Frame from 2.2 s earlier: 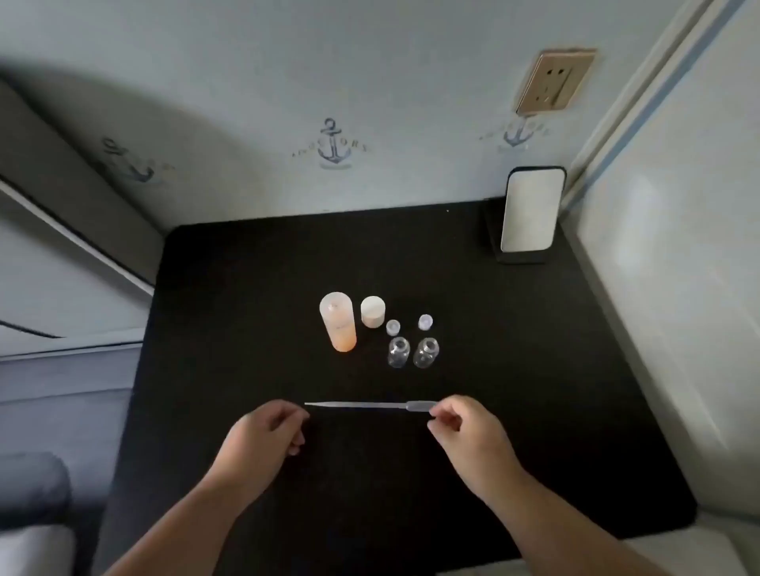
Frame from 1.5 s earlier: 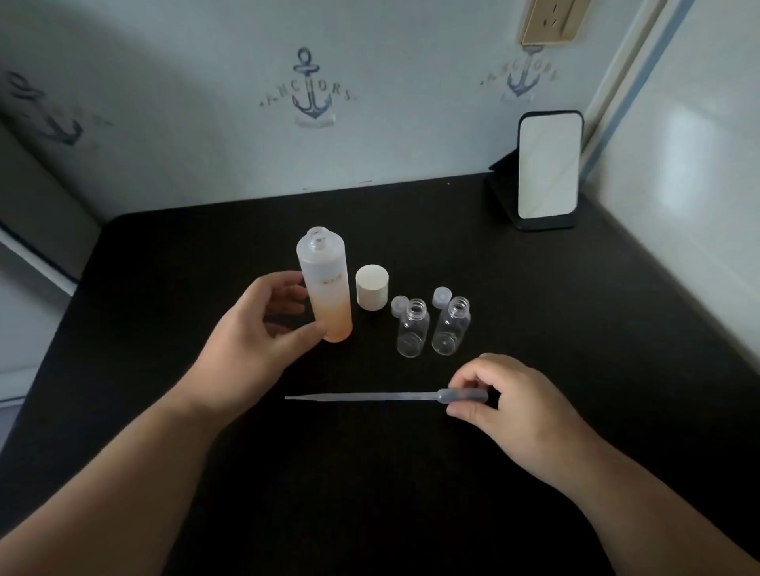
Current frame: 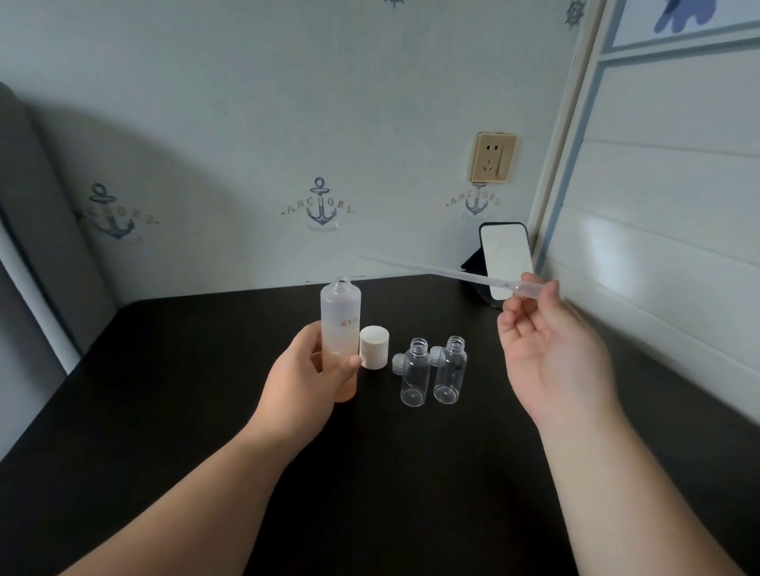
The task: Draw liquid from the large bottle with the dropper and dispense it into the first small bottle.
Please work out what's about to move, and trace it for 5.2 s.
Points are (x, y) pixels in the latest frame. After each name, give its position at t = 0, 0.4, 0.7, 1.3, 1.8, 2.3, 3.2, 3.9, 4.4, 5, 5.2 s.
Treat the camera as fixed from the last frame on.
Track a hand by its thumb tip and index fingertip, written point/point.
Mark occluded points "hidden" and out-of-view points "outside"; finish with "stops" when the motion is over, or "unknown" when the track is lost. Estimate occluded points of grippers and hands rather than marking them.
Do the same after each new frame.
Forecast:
translucent plastic dropper: (457, 274) (451, 284) (459, 290) (474, 272) (427, 259) (394, 275) (470, 271) (492, 309) (500, 309) (480, 326) (476, 331)
small clear bottle: (416, 373) (416, 373) (416, 373) (416, 373) (416, 373) (416, 373) (416, 373) (416, 373) (416, 373) (360, 398) (363, 396)
left hand: (358, 353)/(345, 321) (358, 354)/(350, 324) (357, 353)/(352, 322) (352, 352)/(355, 321) (353, 353)/(357, 318) (354, 353)/(362, 319) (351, 351)/(343, 329) (333, 357)/(304, 317) (431, 390)/(397, 360) (371, 426)/(356, 400) (373, 422)/(360, 389)
right hand: (541, 281)/(519, 286) (540, 280)/(525, 281) (549, 285)/(534, 287) (540, 247)/(539, 261) (485, 219)/(481, 231) (430, 227)/(429, 241) (550, 246)/(534, 251) (563, 296)/(553, 299) (568, 299)/(556, 300) (540, 296)/(535, 311) (541, 296)/(535, 313)

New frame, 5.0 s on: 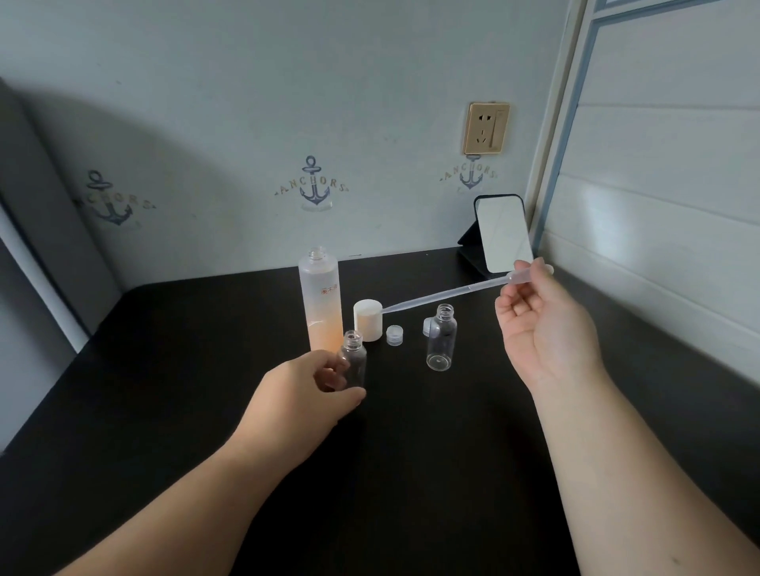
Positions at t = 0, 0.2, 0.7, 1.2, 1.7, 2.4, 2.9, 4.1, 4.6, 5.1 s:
large frosted orange-tinted bottle: (322, 308) (322, 308) (322, 308) (322, 308) (322, 308) (322, 308) (322, 308) (328, 315) (335, 320) (344, 324)
translucent plastic dropper: (463, 290) (461, 295) (460, 299) (460, 305) (464, 310) (456, 280) (451, 281) (455, 265) (452, 276) (432, 283)
small clear bottle: (351, 365) (354, 362) (363, 361) (365, 364) (368, 365) (374, 377) stops
left hand: (364, 391)/(348, 367) (365, 387)/(351, 356) (369, 383)/(363, 348) (372, 383)/(369, 346) (373, 383)/(372, 347) (391, 403)/(369, 384) (321, 335)/(288, 296) (337, 343)/(329, 307) (328, 351)/(326, 316) (333, 353)/(329, 313)
right hand: (525, 260)/(519, 274) (527, 261)/(519, 276) (522, 262)/(508, 271) (526, 266)/(518, 264) (525, 266)/(521, 266) (523, 264)/(512, 270) (516, 265)/(507, 259) (528, 257)/(523, 258) (523, 260)/(524, 254) (497, 265)/(497, 259)

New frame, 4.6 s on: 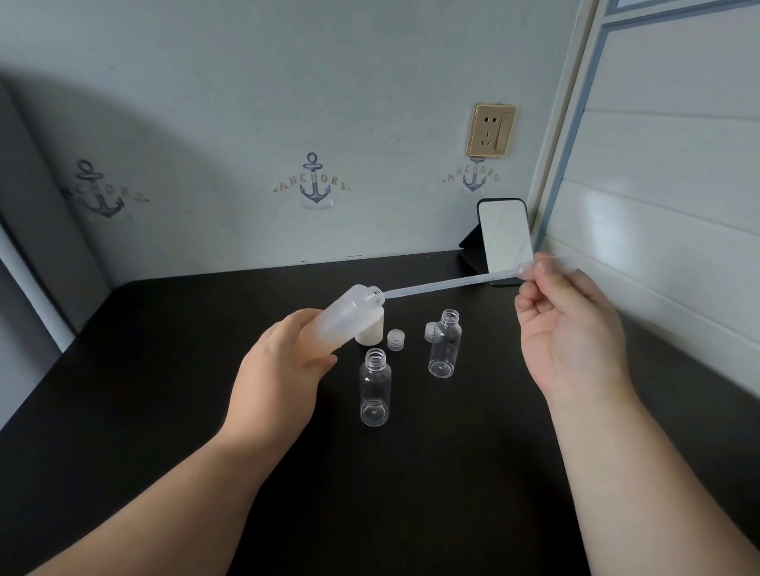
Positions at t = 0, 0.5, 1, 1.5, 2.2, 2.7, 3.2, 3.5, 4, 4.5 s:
large frosted orange-tinted bottle: (336, 324) (345, 329) (348, 330) (334, 325) (310, 320) stops
translucent plastic dropper: (460, 283) (439, 289) (416, 301) (463, 281) (469, 310) (467, 310) (467, 310) (467, 313) (470, 317) (466, 304)
left hand: (327, 356)/(326, 320) (333, 359)/(329, 317) (330, 363)/(327, 317) (326, 355)/(320, 315) (329, 339)/(297, 308) (314, 368)/(318, 337) (390, 404)/(379, 379) (384, 397)/(382, 369) (385, 400)/(383, 366) (392, 398)/(376, 367)
right hand: (533, 268)/(536, 262) (507, 273)/(508, 266) (481, 283)/(474, 272) (546, 268)/(532, 263) (536, 268)/(528, 264) (535, 268)/(526, 262) (531, 269)/(530, 262) (531, 269)/(532, 260) (529, 274)/(530, 262) (536, 271)/(528, 266)

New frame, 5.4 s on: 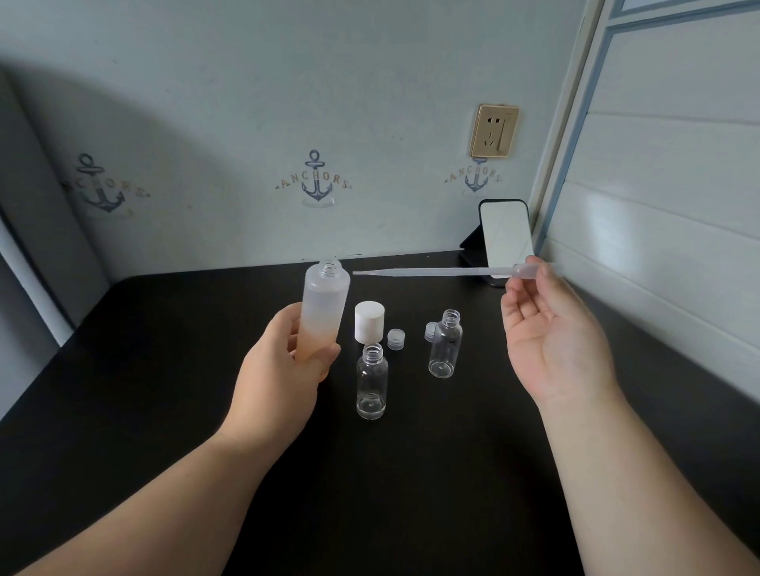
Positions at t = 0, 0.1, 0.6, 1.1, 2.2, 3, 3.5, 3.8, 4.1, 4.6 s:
large frosted orange-tinted bottle: (321, 319) (325, 318) (332, 322) (345, 330) (339, 328) (324, 318) (312, 321) stops
translucent plastic dropper: (454, 272) (457, 270) (467, 278) (444, 293) (452, 288) (468, 301) (463, 310) stops
left hand: (334, 342)/(321, 309) (335, 344)/(327, 307) (332, 352)/(332, 310) (332, 359)/(326, 309) (327, 355)/(318, 307) (335, 343)/(314, 307) (333, 337)/(300, 302) (307, 343)/(285, 306) (330, 365)/(337, 342) (385, 397)/(377, 364)
right hand: (534, 269)/(524, 266) (539, 268)/(529, 267) (542, 266)/(539, 263) (512, 274)/(513, 268) (528, 273)/(519, 270) (539, 272)/(530, 268) (533, 271)/(526, 270) (531, 271)/(528, 272) stops

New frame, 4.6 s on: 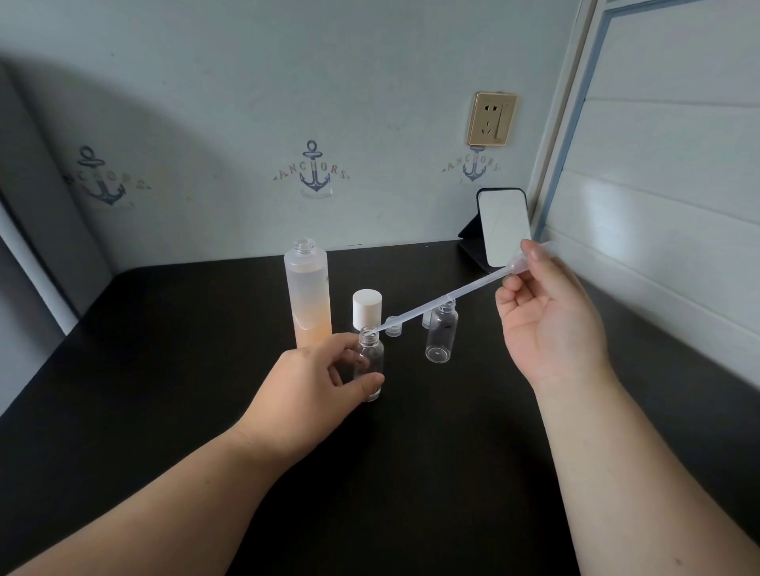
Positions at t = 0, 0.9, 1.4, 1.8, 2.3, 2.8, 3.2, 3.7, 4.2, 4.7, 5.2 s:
large frosted orange-tinted bottle: (309, 302) (309, 302) (309, 302) (309, 302) (310, 305) (318, 305) (325, 306) (330, 311) (340, 317) (338, 316) (326, 309)
translucent plastic dropper: (458, 293) (461, 299) (459, 291) (461, 289) (453, 283) (446, 253) (454, 261) (446, 271) (410, 288) (422, 283) (458, 266)
left hand: (381, 379)/(373, 348) (378, 380)/(377, 348) (378, 381)/(371, 353) (382, 371)/(369, 349) (328, 327)/(290, 277) (330, 326)/(323, 295) (329, 333)/(330, 295) (323, 335)/(317, 290) (327, 342)/(322, 291) (326, 342)/(318, 291) (323, 333)/(311, 290)
right hand: (522, 252)/(524, 255) (521, 257)/(522, 253) (525, 255)/(522, 252) (526, 259)/(520, 256) (512, 263)/(506, 265) (520, 254)/(508, 255) (524, 252)/(517, 256) (513, 258)/(516, 257) (474, 271)/(468, 262) (495, 265)/(486, 256) (531, 255)/(520, 253)

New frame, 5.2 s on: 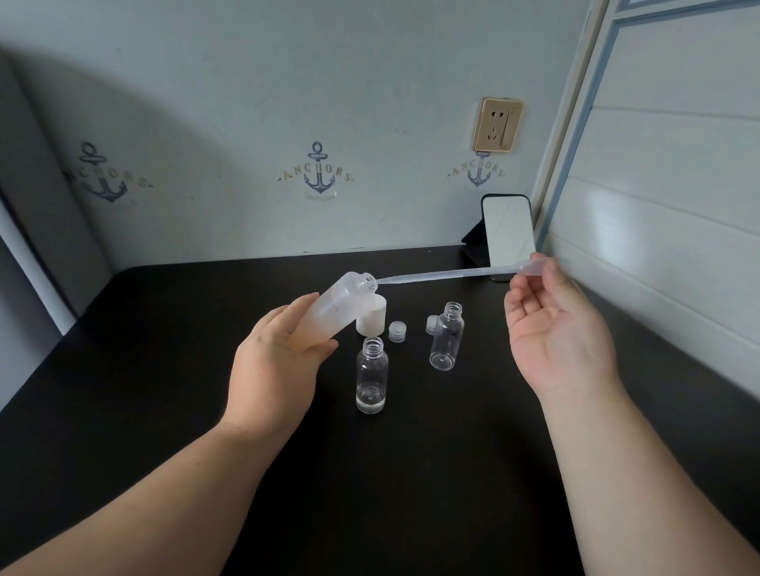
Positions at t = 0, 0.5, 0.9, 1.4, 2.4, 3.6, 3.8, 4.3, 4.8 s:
large frosted orange-tinted bottle: (330, 314) (313, 311) (318, 312) (318, 310) (318, 310) (317, 311) (322, 313) (330, 311) (336, 314)
translucent plastic dropper: (465, 273) (470, 296) (466, 303) (466, 303) (471, 310) (454, 274) (453, 268) (463, 263) (464, 276)
left hand: (327, 338)/(316, 294) (333, 327)/(307, 293) (326, 330)/(302, 294) (382, 380)/(371, 340) (386, 392)/(382, 361) (336, 330)/(312, 299) (339, 331)/(320, 308) (342, 335)/(337, 305) (331, 343)/(325, 302)

